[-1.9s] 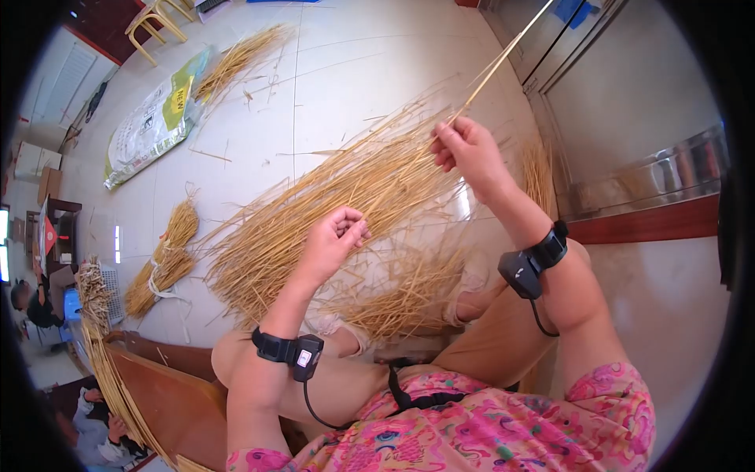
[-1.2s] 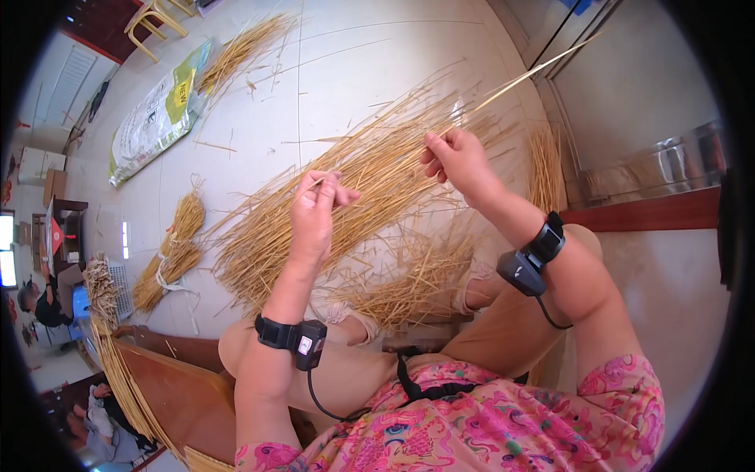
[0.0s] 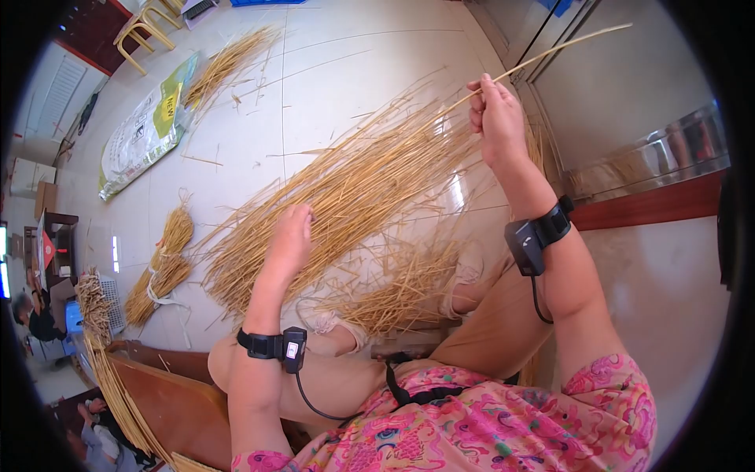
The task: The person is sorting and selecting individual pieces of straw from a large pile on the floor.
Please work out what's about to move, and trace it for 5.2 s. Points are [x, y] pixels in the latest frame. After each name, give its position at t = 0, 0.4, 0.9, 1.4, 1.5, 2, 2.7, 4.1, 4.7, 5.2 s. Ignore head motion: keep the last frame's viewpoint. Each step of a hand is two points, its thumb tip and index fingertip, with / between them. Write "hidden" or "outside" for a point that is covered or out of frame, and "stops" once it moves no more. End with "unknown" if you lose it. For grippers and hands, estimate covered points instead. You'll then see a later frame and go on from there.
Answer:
long straw stalk: [501, 77] [427, 132] [429, 139] [443, 127] [448, 124] [445, 138] [402, 174] [347, 194] [395, 136] [379, 158]
left hand: [309, 216]/[310, 213] [343, 205]/[341, 194] [328, 191]/[329, 192] [246, 184]/[253, 187] [279, 197]/[285, 199] [352, 220]/[350, 202] [343, 212]/[345, 198] [255, 183]/[265, 181] [344, 249]/[350, 238] [321, 205]/[316, 192]
right hand: [480, 78]/[465, 90] [398, 145]/[387, 158] [391, 159]/[381, 169] [433, 127]/[422, 135] [432, 125]/[422, 132] [377, 183]/[368, 193] [383, 171]/[375, 182] [405, 159]/[393, 168] [455, 112]/[440, 121] [438, 117]/[425, 127]

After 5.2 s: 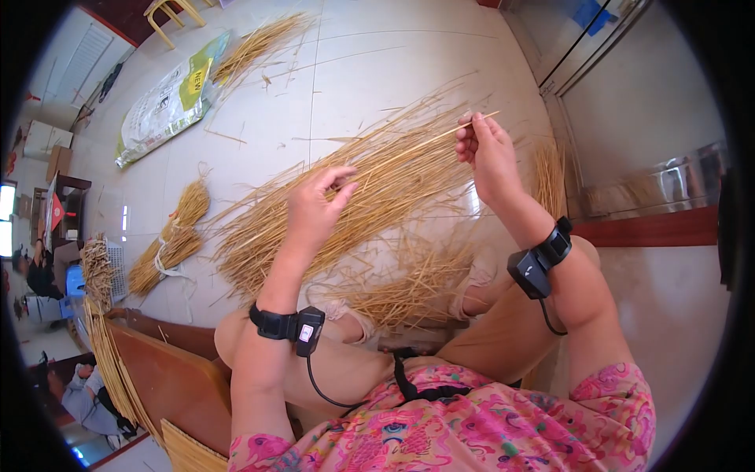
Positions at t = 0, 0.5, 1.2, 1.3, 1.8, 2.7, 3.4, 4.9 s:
long straw stalk: [415, 147] [446, 157] [446, 158] [446, 158] [457, 151] [460, 159] [492, 91] [444, 113]
left hand: [354, 186]/[351, 173] [378, 197]/[378, 193] [375, 204]/[375, 200] [375, 204]/[373, 203] [335, 181]/[333, 183] [335, 180]/[332, 187] [324, 211]/[321, 205] [379, 207]/[381, 206]
right hand: [477, 115]/[463, 123] [406, 176]/[404, 183] [400, 189]/[398, 193] [399, 190]/[397, 194] [406, 180]/[403, 184] [403, 184]/[398, 184] [504, 84]/[495, 88] [407, 159]/[410, 171]

